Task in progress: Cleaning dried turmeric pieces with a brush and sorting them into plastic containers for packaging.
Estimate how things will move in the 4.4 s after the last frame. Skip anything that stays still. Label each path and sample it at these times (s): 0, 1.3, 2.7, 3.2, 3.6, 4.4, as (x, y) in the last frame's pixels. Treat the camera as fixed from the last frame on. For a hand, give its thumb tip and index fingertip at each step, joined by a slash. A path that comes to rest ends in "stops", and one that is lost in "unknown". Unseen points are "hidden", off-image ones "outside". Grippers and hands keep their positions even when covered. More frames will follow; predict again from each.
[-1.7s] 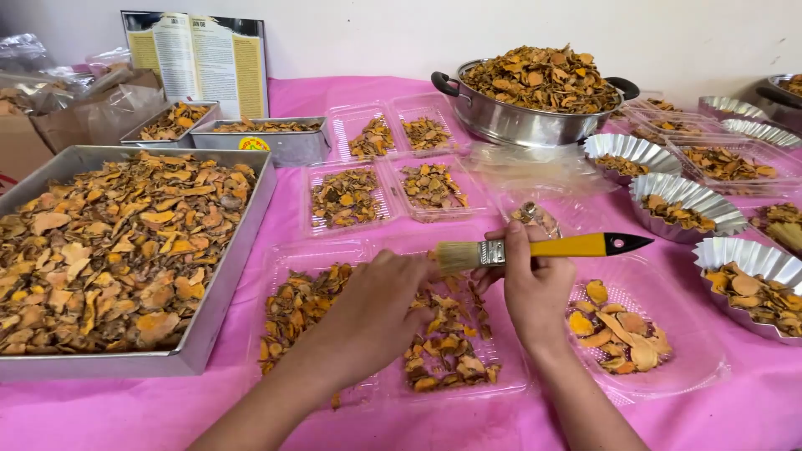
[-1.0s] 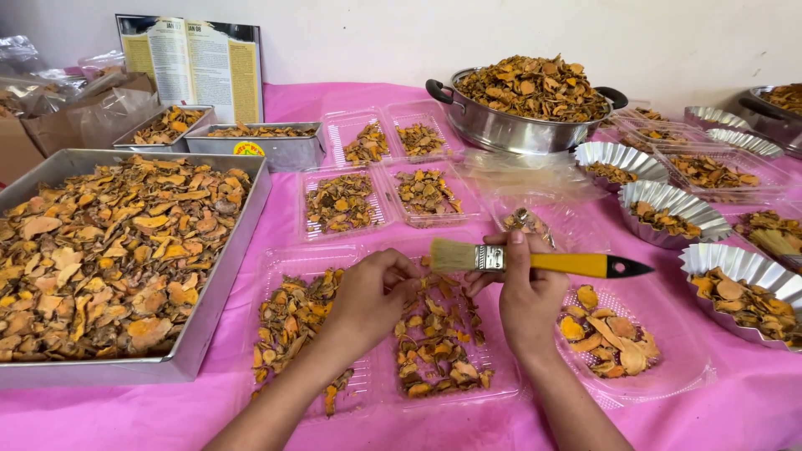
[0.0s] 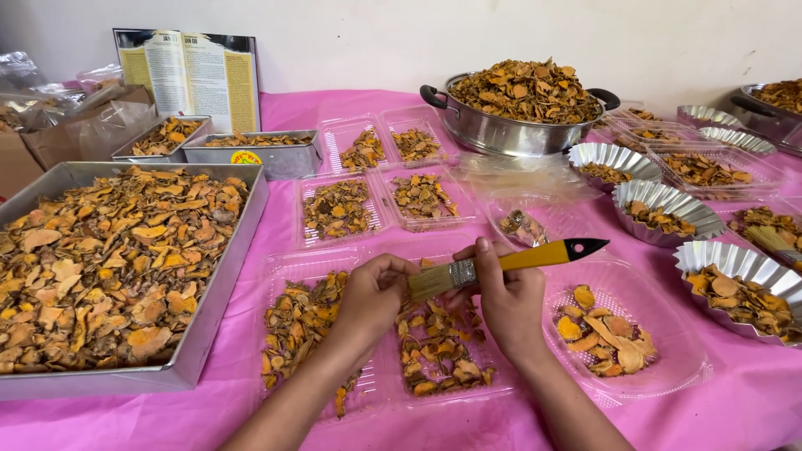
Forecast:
yellow-handled paintbrush: (505, 263) (509, 260) (503, 276) (508, 275) (530, 260) (465, 277)
left hand: (404, 286)/(420, 274) (429, 274)/(441, 274) (404, 278)/(402, 257) (407, 280)/(408, 257) (414, 283)/(423, 263) (609, 278)/(606, 284)
right hand: (486, 242)/(456, 253) (486, 239)/(461, 268) (477, 264)/(451, 282) (484, 256)/(455, 279) (514, 238)/(485, 248) (468, 255)/(444, 272)

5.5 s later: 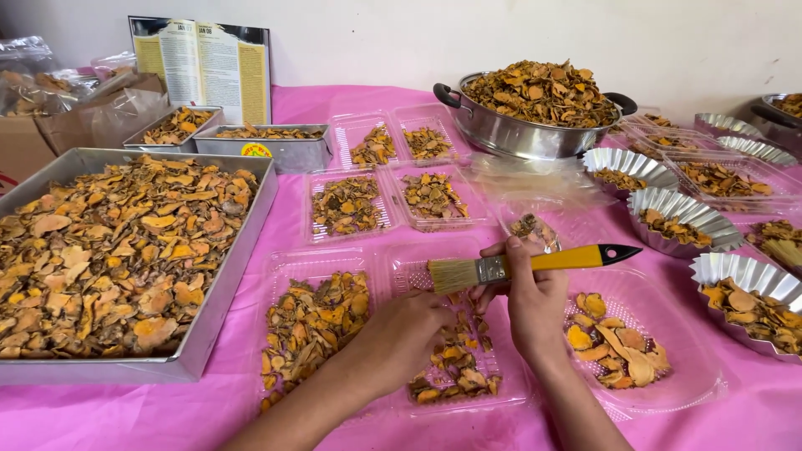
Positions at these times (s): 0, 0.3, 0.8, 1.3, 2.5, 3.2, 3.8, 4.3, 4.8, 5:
yellow-handled paintbrush: (531, 263) (543, 270) (546, 272) (541, 269) (554, 274) (534, 271) (491, 276) (539, 263) stops
small orange turmeric slice: hidden (431, 271) (431, 269) (427, 259) (433, 281) (443, 293) (656, 326) hidden hidden hidden
left hand: (444, 338)/(454, 333) (432, 299)/(436, 289) (423, 283)/(426, 268) (415, 274)/(425, 265) (432, 308)/(438, 296) (433, 305)/(447, 289) (646, 332)/(634, 339) (451, 297)/(448, 307) (447, 339)/(451, 336) (439, 307)/(443, 296)
right hand: (513, 242)/(483, 259) (529, 246)/(498, 258) (531, 246)/(501, 254) (525, 247)/(499, 252) (538, 252)/(497, 262) (539, 239)/(494, 281) (488, 255)/(445, 294) (530, 239)/(488, 265) (523, 240)/(494, 263) (530, 243)/(497, 264)

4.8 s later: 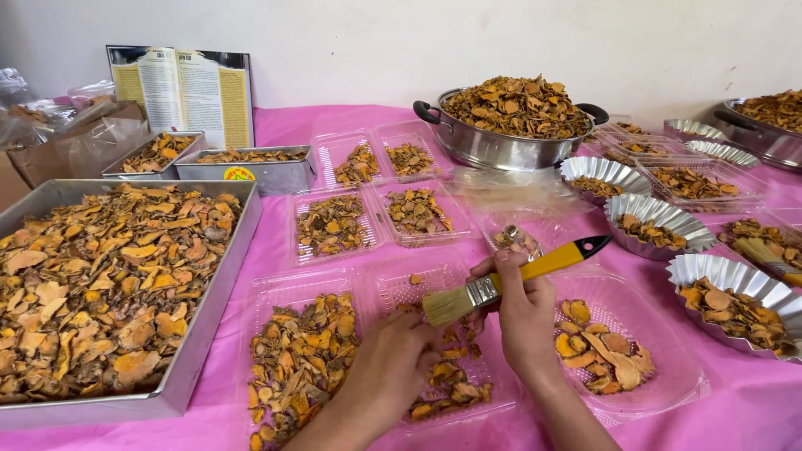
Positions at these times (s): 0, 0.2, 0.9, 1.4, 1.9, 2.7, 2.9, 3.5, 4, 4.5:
yellow-handled paintbrush: (515, 276) (516, 278) (522, 279) (550, 287) (498, 338) (481, 294) (481, 291) (541, 272) (535, 273) (538, 287)
small brownish turmeric slice: hidden (420, 313) (430, 301) (430, 297) (426, 290) (702, 417) hidden hidden hidden hidden
small dried turmeric chip: hidden hidden hidden hidden hidden hidden hidden hidden (432, 304) (417, 286)
left hand: (434, 354)/(438, 352) (423, 323)/(428, 312) (427, 317)/(434, 303) (422, 307)/(427, 289) (417, 303)/(426, 281) (697, 426)/(706, 409) (625, 361)/(659, 326) (444, 344)/(455, 331) (424, 316)/(428, 303) (415, 300)/(415, 287)
right hand: (501, 253)/(475, 276) (508, 255)/(478, 277) (514, 253)/(481, 290) (554, 260)/(501, 275) (475, 313)/(450, 325) (457, 280)/(444, 310) (462, 274)/(451, 309) (524, 248)/(496, 259) (533, 250)/(494, 261) (531, 259)/(485, 270)

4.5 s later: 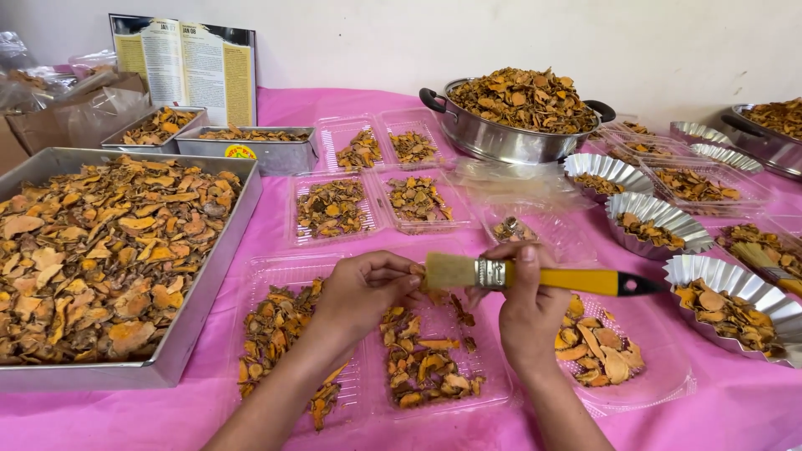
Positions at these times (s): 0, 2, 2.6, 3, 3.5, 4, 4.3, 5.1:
yellow-handled paintbrush: (540, 277) (523, 260) (526, 268) (523, 275) (530, 272) (525, 271) (529, 270) (509, 272)
yellow-orange turmeric slice: hidden hidden hidden (423, 289) (426, 271) (427, 274) (426, 280) hidden
left hand: (416, 284)/(417, 271) (563, 299)/(573, 295) (435, 334)/(431, 342) (421, 299)/(424, 289) (422, 293)/(428, 281) (423, 293)/(430, 283) (421, 294)/(426, 286) (496, 307)/(508, 300)
right hand: (534, 249)/(488, 257) (497, 251)/(485, 286) (511, 247)/(480, 266) (525, 251)/(484, 270) (526, 246)/(491, 265) (526, 246)/(489, 268) (519, 247)/(485, 270) (484, 274)/(471, 263)

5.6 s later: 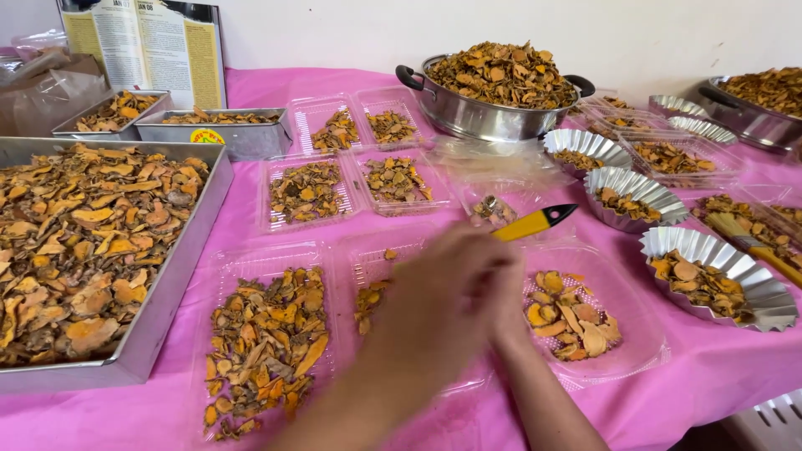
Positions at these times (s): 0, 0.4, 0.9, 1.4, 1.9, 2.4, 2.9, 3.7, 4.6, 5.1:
yellow-handled paintbrush: (499, 234) (493, 244) (492, 248) (492, 249) (483, 255) (476, 256) (492, 260) (477, 264) (486, 251) (483, 252)
dark rough turmeric slice: hidden hidden hidden (407, 317) (380, 282) (381, 266) (382, 265) (394, 264) (463, 293) (607, 293)
left hand: (507, 276)/(512, 277) (417, 357)/(428, 342) (406, 362)/(419, 350) (405, 321)/(423, 310) (387, 299)/(391, 283) (379, 292)/(387, 272) (377, 287)/(381, 267) (377, 290)/(385, 264) (448, 305)/(464, 287) (601, 293)/(602, 289)
right hand: (476, 219)/(446, 245) (486, 222)/(453, 242) (482, 225)/(450, 246) (488, 224)/(451, 245) (472, 233)/(446, 255) (466, 236)/(441, 251) (467, 238)/(443, 250) (475, 240)/(442, 256) (465, 229)/(450, 251) (464, 234)/(443, 249)

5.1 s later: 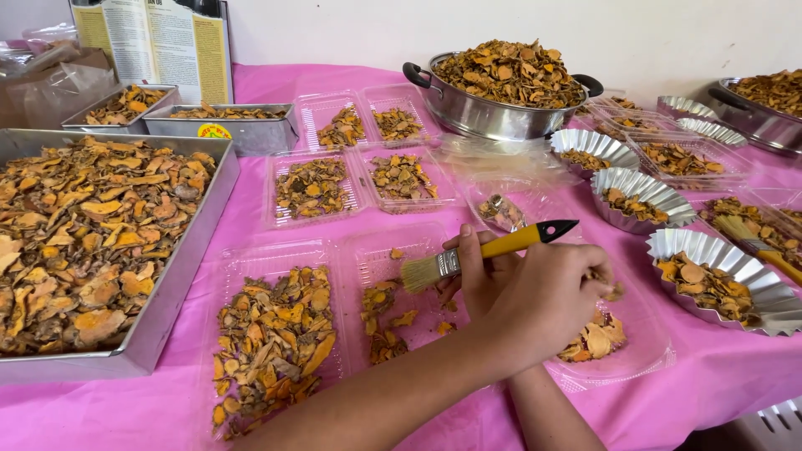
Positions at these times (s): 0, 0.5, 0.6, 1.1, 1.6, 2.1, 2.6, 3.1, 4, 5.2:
yellow-handled paintbrush: (489, 249) (488, 253) (489, 252) (490, 250) (497, 252) (492, 253) (490, 256) (516, 255) (506, 274) (492, 269)
narrow dried turmeric piece: hidden hidden hidden hidden hidden (394, 266) (389, 264) (401, 264) (389, 252) (385, 246)
left hand: (607, 292)/(608, 288) (569, 301)/(595, 305) (570, 308)/(584, 320) (377, 333)/(386, 307) (382, 301)/(386, 289) (390, 280)/(398, 275) (388, 277)/(396, 268) (391, 276)/(400, 261) (383, 261)/(386, 247) (388, 253)/(382, 242)
right hand: (470, 231)/(449, 246) (466, 232)/(446, 251) (467, 232)/(448, 250) (468, 233)/(450, 252) (485, 234)/(462, 247) (485, 231)/(455, 248) (489, 234)/(455, 255) (509, 235)/(468, 248) (454, 256)/(429, 270) (472, 251)/(437, 267)

